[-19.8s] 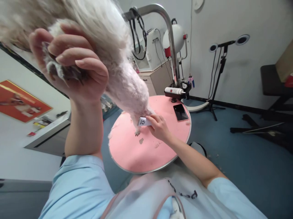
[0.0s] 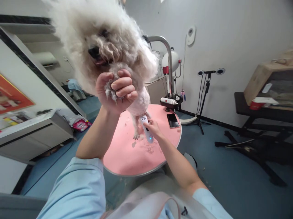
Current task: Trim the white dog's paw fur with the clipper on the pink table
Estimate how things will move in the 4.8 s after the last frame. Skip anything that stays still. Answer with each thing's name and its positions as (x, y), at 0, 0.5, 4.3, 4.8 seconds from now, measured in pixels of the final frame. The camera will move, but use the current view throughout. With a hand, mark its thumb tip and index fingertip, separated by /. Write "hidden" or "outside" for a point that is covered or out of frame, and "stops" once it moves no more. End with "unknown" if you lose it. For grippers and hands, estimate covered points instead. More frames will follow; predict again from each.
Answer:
fluffy white dog: (119, 64) (118, 59) (142, 113) (142, 113)
white electric clipper: (147, 129) (144, 123) (166, 108) (171, 103)
white nozzle bottle with brown label: (168, 101) (168, 101) (168, 100) (203, 110)
left hand: (109, 68)/(122, 71) (105, 57)/(113, 64) (167, 101)/(166, 105) (171, 97)/(168, 99)
right hand: (143, 123)/(143, 124) (142, 122)/(142, 117) (170, 99)/(172, 100) (202, 106)/(202, 113)

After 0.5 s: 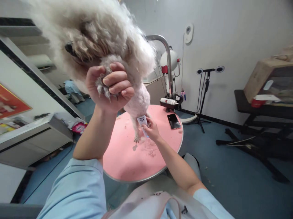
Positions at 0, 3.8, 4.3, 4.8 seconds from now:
fluffy white dog: (114, 61) (142, 116) (142, 116) (140, 124)
white electric clipper: (144, 126) (166, 109) (171, 104) (169, 102)
white nozzle bottle with brown label: (169, 101) (168, 101) (205, 110) (176, 113)
left hand: (99, 60)/(109, 67) (167, 102)/(166, 105) (171, 97)/(168, 100) unknown
right hand: (142, 125)/(142, 120) (170, 100)/(172, 100) (204, 107)/(203, 113) (178, 111)/(175, 116)

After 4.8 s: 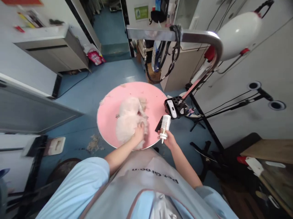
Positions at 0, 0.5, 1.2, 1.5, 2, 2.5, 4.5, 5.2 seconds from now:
fluffy white dog: (131, 118) (128, 120) (117, 133) (119, 132) (122, 131) (118, 130) (123, 127) (118, 128)
white nozzle bottle with brown label: (165, 127) (140, 133) (129, 152) (126, 151) (129, 151) (113, 150) (131, 145) (125, 143)
right hand: (165, 129)/(162, 130) (141, 133)/(137, 135) (128, 157)/(127, 151) (118, 159)/(123, 143) (119, 160)/(122, 146) (107, 161)/(108, 148) (120, 145)/(123, 143) (115, 144)/(118, 143)

